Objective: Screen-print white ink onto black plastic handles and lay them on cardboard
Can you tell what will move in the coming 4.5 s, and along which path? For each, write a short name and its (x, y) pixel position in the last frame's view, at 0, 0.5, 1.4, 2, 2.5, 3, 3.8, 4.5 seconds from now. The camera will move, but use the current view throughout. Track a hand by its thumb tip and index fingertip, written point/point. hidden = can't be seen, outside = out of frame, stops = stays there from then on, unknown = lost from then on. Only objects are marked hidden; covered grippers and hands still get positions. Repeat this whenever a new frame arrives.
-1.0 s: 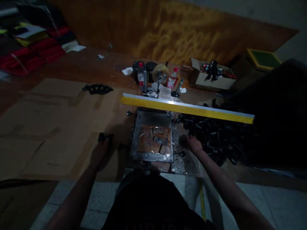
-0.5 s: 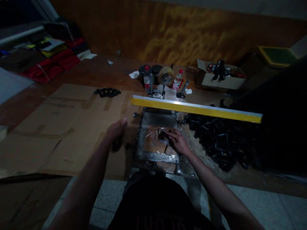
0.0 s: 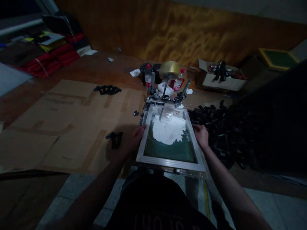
aluminium printing screen with yellow edge: (169, 137) (166, 136) (177, 126) (179, 106) (179, 106) (187, 103) (166, 136) (167, 137)
small ink-covered squeegee: (196, 132) (161, 138) (196, 112) hidden hidden hidden (163, 130) (163, 125)
black plastic handle: hidden hidden hidden (154, 143) (134, 142) (106, 140) stops
black plastic handle: hidden hidden hidden hidden (196, 126) (158, 135) hidden hidden
left hand: (143, 128)/(146, 126) (146, 137)/(145, 131) (138, 108)/(148, 114) unknown
right hand: (192, 123)/(191, 122) (167, 139)/(163, 137) (192, 108)/(190, 111) (158, 144)/(158, 146) (196, 129)/(194, 129) (156, 140)/(154, 133) (165, 132)/(163, 131) (163, 130)/(159, 123)

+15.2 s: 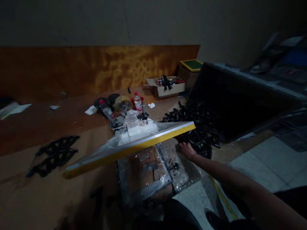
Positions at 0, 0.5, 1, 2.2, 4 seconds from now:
aluminium printing screen with yellow edge: (137, 141) (144, 135) (149, 161) (149, 160) (148, 126)
small ink-covered squeegee: hidden hidden (172, 142) (137, 139) hidden
black plastic handle: (183, 141) (144, 160) hidden hidden (89, 207)
right hand: (184, 150)/(182, 152) (152, 159)/(147, 158) (161, 143)/(160, 139) (141, 137)/(137, 129) (166, 140)/(165, 136)

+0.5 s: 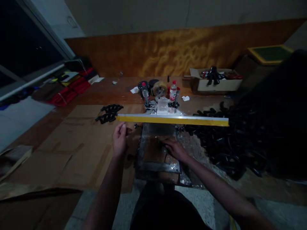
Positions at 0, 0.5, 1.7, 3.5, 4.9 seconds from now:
aluminium printing screen with yellow edge: (169, 119) (165, 144) (165, 145) (175, 116) (165, 145)
small ink-covered squeegee: hidden (194, 141) (162, 123) hidden (159, 149)
black plastic handle: (162, 143) hidden hidden (119, 153) (117, 156)
left hand: (124, 126)/(126, 127) (138, 140)/(141, 139) (140, 143)/(142, 140) (118, 143)/(121, 148) (145, 147)/(145, 141)
right hand: (169, 145)/(164, 143) (182, 136)/(183, 133) (166, 123)/(164, 114) (188, 136)/(189, 131) (165, 149)/(161, 149)

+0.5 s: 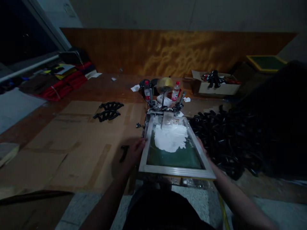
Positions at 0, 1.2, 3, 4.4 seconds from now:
aluminium printing screen with yellow edge: (173, 144) (170, 145) (179, 117) (167, 145)
small ink-covered squeegee: (198, 142) (166, 123) hidden (163, 149)
left hand: (144, 140)/(146, 139) (145, 143)/(146, 140) (121, 143)/(123, 147) (149, 148)/(148, 141)
right hand: (185, 137)/(186, 134) (171, 123)/(169, 115) (192, 137)/(192, 132) (169, 150)/(165, 150)

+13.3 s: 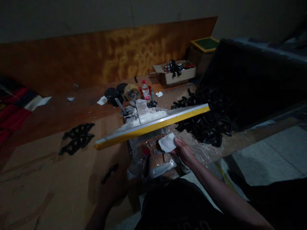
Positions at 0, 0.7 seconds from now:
clear plastic bottle with red cap: (138, 163) (155, 155)
left hand: (137, 176)/(135, 164) (153, 164)/(150, 149)

